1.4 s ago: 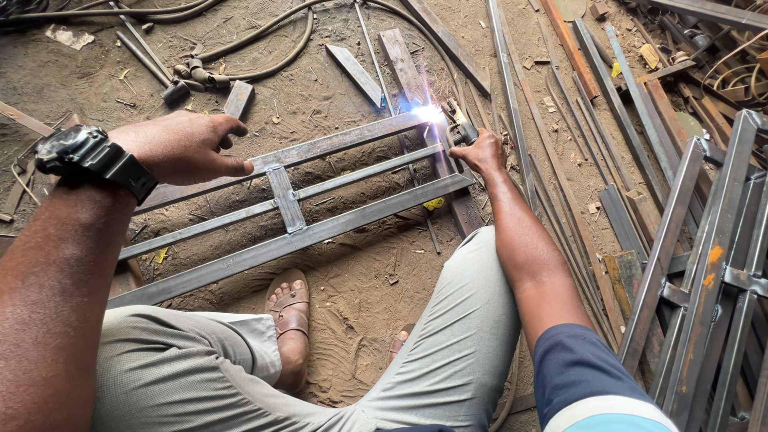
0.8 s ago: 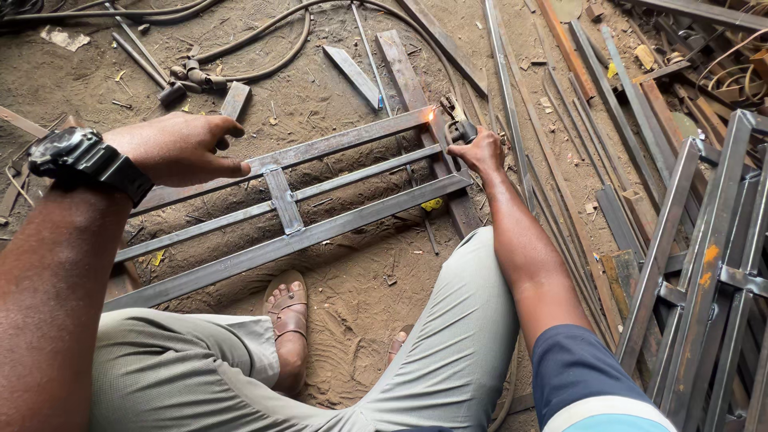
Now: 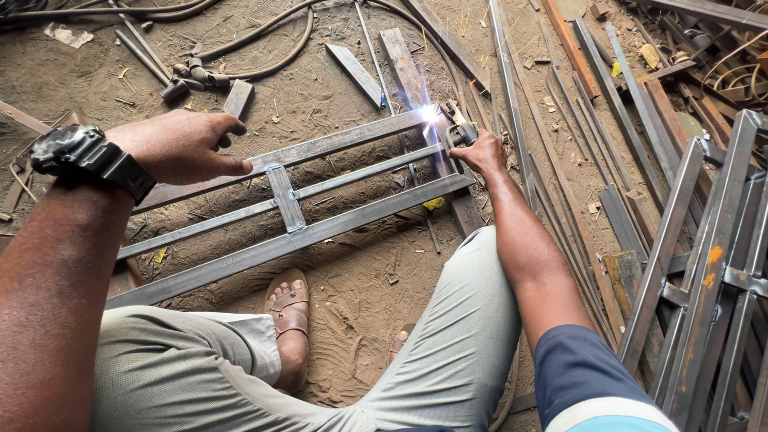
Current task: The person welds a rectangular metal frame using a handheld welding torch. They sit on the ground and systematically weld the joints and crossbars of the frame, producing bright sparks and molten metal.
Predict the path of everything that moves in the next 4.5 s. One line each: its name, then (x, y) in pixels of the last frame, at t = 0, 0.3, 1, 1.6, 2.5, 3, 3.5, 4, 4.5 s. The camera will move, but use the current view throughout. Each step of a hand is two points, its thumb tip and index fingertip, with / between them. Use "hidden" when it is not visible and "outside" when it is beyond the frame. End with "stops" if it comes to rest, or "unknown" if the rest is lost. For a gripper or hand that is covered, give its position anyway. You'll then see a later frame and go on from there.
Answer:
handheld welding torch (electrode holder): (458, 128) (457, 129) (458, 128) (458, 129) (474, 169) (476, 161) (470, 162) stops
left hand: (250, 167)/(237, 126) (251, 169)/(239, 127) (252, 170)/(238, 128) (252, 168)/(238, 126) (252, 201)/(246, 161) (234, 189)/(221, 136) (247, 204)/(228, 144) (245, 206)/(231, 143) (240, 203)/(231, 142)
right hand: (450, 151)/(472, 140) (447, 151)/(475, 139) (449, 151)/(472, 141) (447, 152)/(474, 137) (461, 191)/(485, 180) (460, 172)/(481, 169) (455, 178)/(475, 172) stops

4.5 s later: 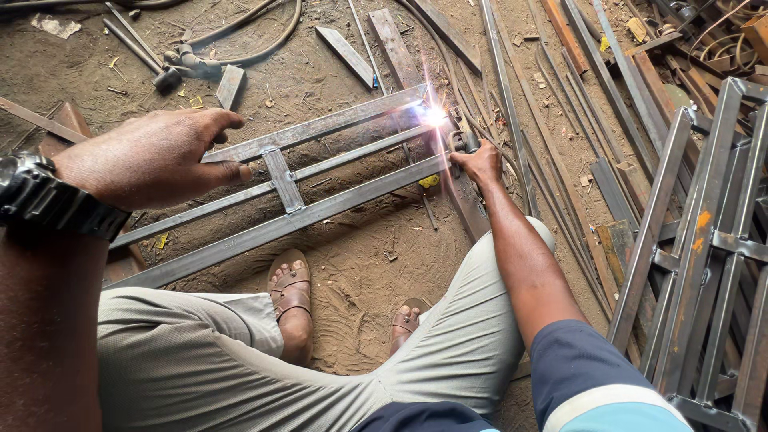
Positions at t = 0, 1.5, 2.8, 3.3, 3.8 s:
handheld welding torch (electrode holder): (463, 137) (461, 140) (462, 143) (489, 158) (494, 175)
left hand: (242, 172)/(231, 114) (247, 176)/(228, 117) (253, 180)/(233, 121) (254, 190)/(242, 154) (245, 144)/(238, 103)
right hand: (450, 153)/(468, 148) (446, 157)/(478, 142) (446, 159)/(474, 149) (473, 178)/(501, 165) (479, 191)/(496, 188)

